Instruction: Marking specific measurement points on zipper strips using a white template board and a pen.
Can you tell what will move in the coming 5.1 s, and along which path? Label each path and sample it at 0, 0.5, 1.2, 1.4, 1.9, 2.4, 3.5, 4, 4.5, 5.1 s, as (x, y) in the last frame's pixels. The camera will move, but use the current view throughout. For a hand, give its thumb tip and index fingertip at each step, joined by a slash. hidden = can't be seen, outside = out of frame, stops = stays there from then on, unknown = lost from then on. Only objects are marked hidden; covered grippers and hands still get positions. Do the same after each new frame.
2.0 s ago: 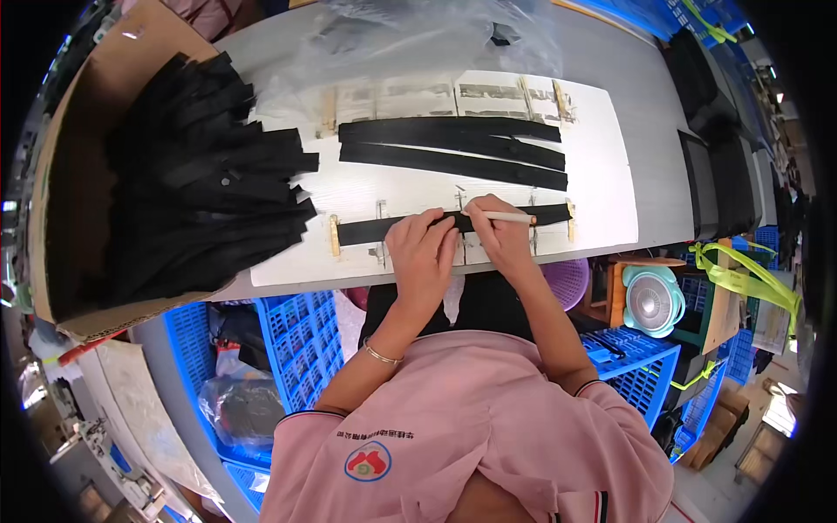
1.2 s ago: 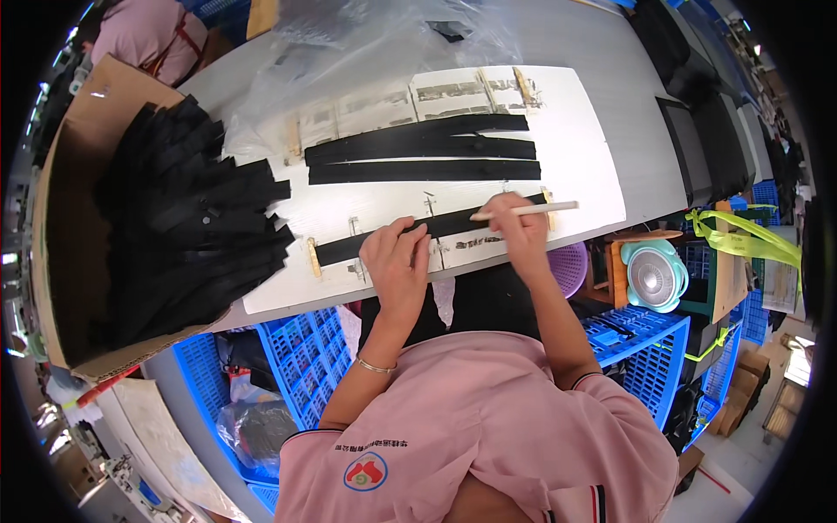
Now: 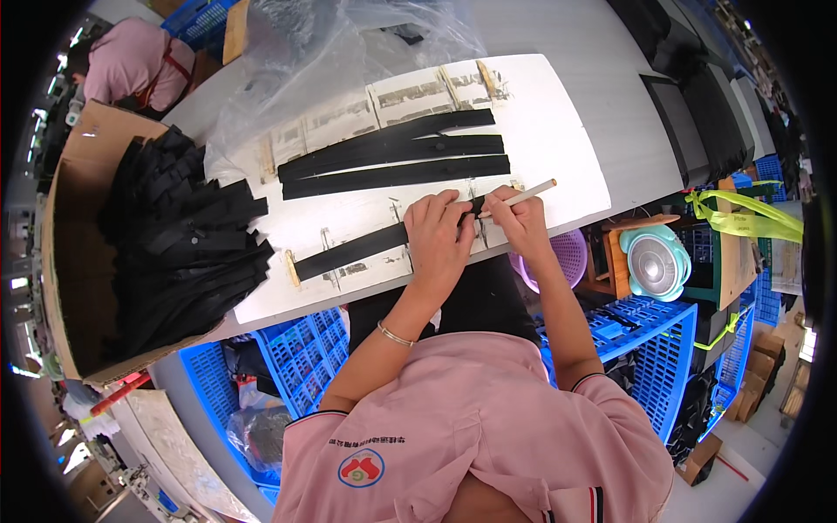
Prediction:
white marking pen: (518, 199) (540, 201) (539, 190) (535, 190) (468, 260) (518, 238) (380, 227) (376, 230) (373, 237) (452, 212)
black zipper strip: (403, 234) (404, 227) (383, 161) stops
black zipper strip: hidden hidden hidden (205, 280) (343, 244) (398, 232) stops
left hand: (469, 220)/(466, 208) (443, 233)/(453, 202) (273, 259)/(269, 231) (261, 252)/(258, 240) (442, 247)/(422, 211) (393, 263)/(368, 230) (364, 275)/(331, 249) unknown
right hand: (490, 199)/(485, 208) (507, 196)/(500, 210) (509, 184)/(500, 194) (504, 184)/(497, 194) (447, 243)/(441, 222) (499, 233)/(498, 203) (346, 234)/(342, 236) (345, 239)/(346, 237) (345, 252)/(350, 255) (419, 209)/(416, 216)

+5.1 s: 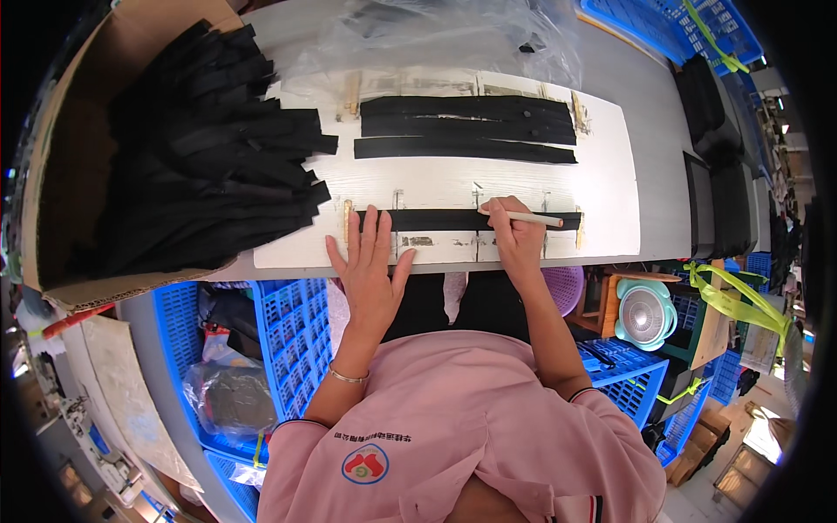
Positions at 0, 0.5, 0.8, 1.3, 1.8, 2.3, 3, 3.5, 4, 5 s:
white marking pen: (522, 216) (517, 218) (513, 218) (581, 216) (575, 216) (568, 220) (593, 228) (590, 217) (589, 203) (525, 246)
black zipper strip: (471, 220) (471, 220) (471, 220) (471, 220) (471, 220) (471, 220) (467, 204) (471, 155) (470, 146) (470, 146)
black zipper strip: hidden hidden hidden hidden hidden hidden hidden hidden (258, 182) (394, 186)
left hand: (409, 252)/(384, 216) (471, 254)/(463, 218) (465, 251)/(462, 220) (459, 250)/(455, 221) (516, 238)/(519, 219) (524, 229)/(527, 219) (507, 224)/(510, 195) (387, 200)/(395, 168) (333, 189)/(328, 189) (414, 205)/(406, 179)
right hand: (493, 203)/(483, 207) (490, 205)/(483, 211) (485, 211)/(481, 223) (554, 203)/(537, 214) (553, 204)/(541, 212) (548, 212)/(539, 218) (570, 212)/(555, 226) (570, 202)/(555, 213) (571, 190)/(557, 197) (511, 226)/(517, 209)

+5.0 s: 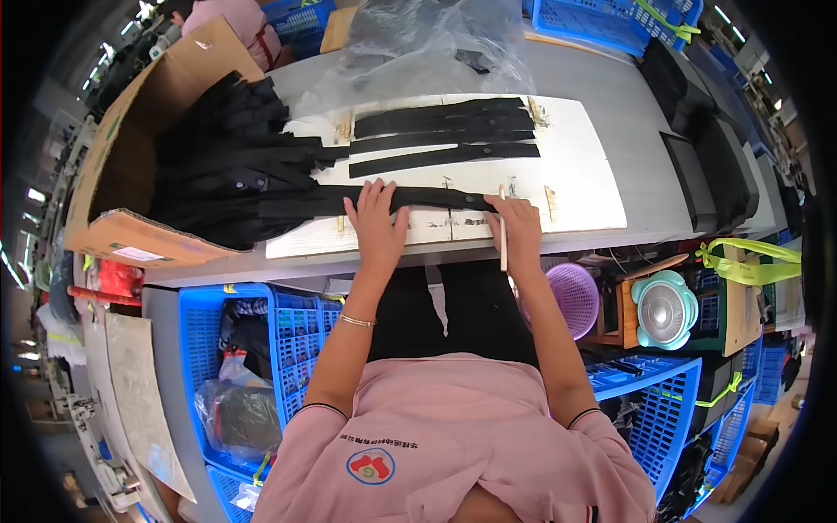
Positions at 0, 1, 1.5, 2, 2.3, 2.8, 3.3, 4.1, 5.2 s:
white marking pen: (504, 233) (514, 252) (548, 247) (556, 246) (486, 215) (428, 206) (430, 206) (498, 202) (490, 209)
black zipper strip: (386, 197) (422, 178) stops
black zipper strip: hidden (402, 211) (448, 216) stops
left hand: (401, 209)/(392, 186) (430, 242)/(418, 208) (409, 251)/(388, 219) (383, 250)/(366, 218) (383, 252)/(366, 219) (388, 250)/(368, 221) (385, 251)/(370, 222) (382, 252)/(367, 225) (443, 224)/(441, 214)
right hand: (488, 217)/(489, 198) (497, 244)/(501, 216) (536, 236)/(541, 213) (550, 228)/(549, 208) (458, 202)/(450, 193) (397, 205)/(395, 210) (399, 204)/(396, 209) (466, 194)/(460, 204) (457, 206)/(459, 217)

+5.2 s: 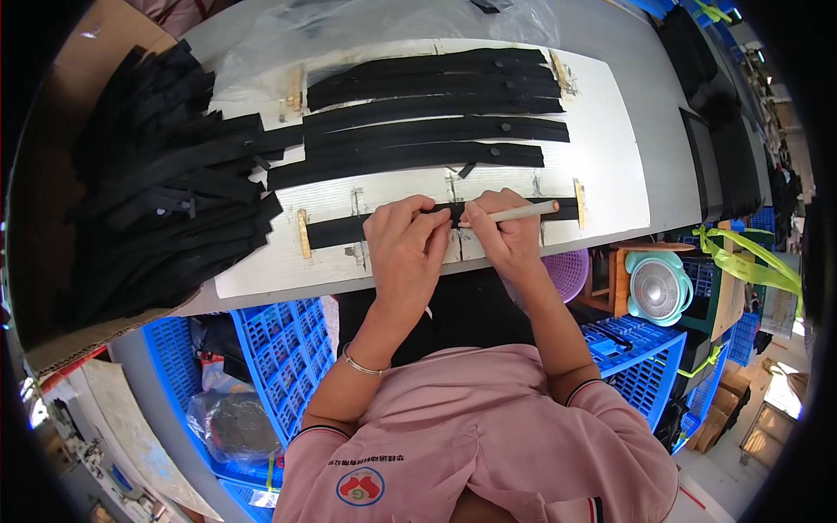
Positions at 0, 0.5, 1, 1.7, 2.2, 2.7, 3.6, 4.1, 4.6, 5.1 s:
white marking pen: (511, 214) (558, 221) (584, 203) (574, 207) (566, 224) (588, 169) (580, 247) (444, 199) (421, 203) (417, 208)
black zipper strip: (405, 157) (405, 157) (405, 157) (405, 157) (404, 155) (433, 222) (445, 210) stops
black zipper strip: (447, 214) (447, 214) (447, 214) (447, 214) (449, 215) (450, 145) stops
left hand: (445, 227)/(444, 216) (442, 227)/(441, 217) (494, 224)/(499, 212) (522, 216)/(523, 207) (470, 158)/(473, 142) (494, 230)/(504, 217) (381, 262)/(348, 225) (391, 261)/(354, 224) stops
right hand: (467, 208)/(468, 221) (513, 209)/(505, 224) (555, 189)/(543, 197) (547, 198)/(540, 207) (534, 202)/(538, 202) (561, 148)/(558, 137) (566, 227)/(571, 212) (397, 199)/(386, 200) (380, 205)/(375, 205) (376, 219)/(376, 225)

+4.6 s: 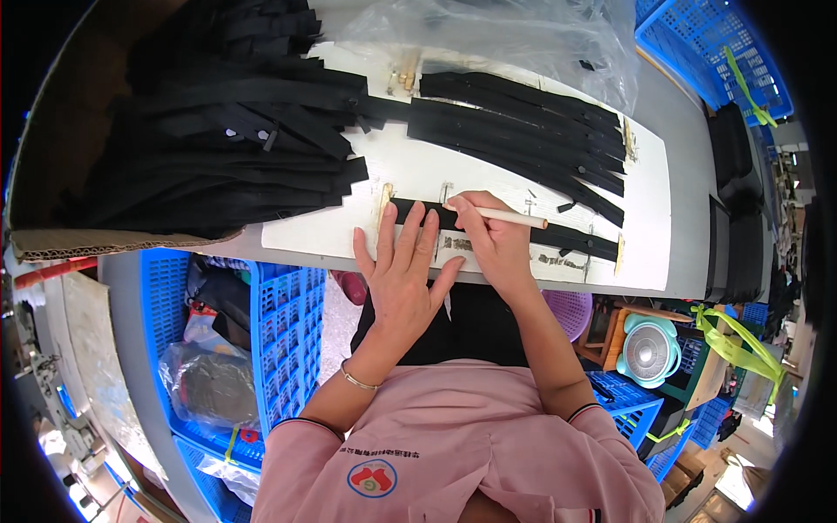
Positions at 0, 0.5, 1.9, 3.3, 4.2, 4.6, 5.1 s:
white marking pen: (497, 214) (492, 218) (563, 228) (618, 243) (624, 256) (595, 212) (577, 281)
black zipper strip: (513, 228) (513, 228) (513, 228) (513, 228) (517, 227) (520, 175) (526, 149)
black zipper strip: (281, 94) (281, 94) (281, 94) (281, 94) (281, 94) (259, 91) (445, 221)
right hand: (460, 205)/(451, 203) (453, 216)/(447, 222) (538, 219)/(525, 232) (597, 226)/(584, 234) (605, 235)/(595, 228) (566, 203)/(593, 186) (566, 253)/(576, 241)

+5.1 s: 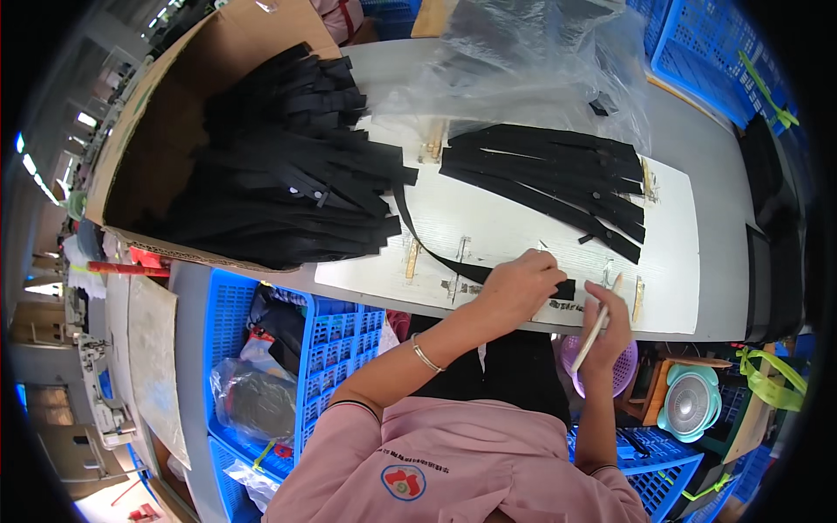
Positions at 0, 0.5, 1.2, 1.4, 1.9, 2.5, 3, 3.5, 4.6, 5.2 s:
white marking pen: (595, 327) (627, 338) (634, 337) (637, 336) (580, 298) (516, 267) (512, 269) (538, 284) (549, 295) (582, 283)
black zipper strip: (464, 269) (532, 273) (535, 280) (536, 280) (524, 279) (524, 279) (524, 279) (524, 279) (516, 274) (530, 283)
left hand: (551, 289)/(559, 275) (502, 269)/(506, 244) (464, 306)/(448, 263) (470, 309)/(451, 264) stops
right hand: (585, 300)/(593, 288) (615, 320)/(631, 302) (626, 317)/(635, 305) (634, 314)/(639, 301) (557, 271)/(547, 258) (483, 258)/(480, 259) (478, 264)/(476, 272) (505, 270)/(498, 264) (534, 281)/(533, 264) (551, 268)/(547, 273)

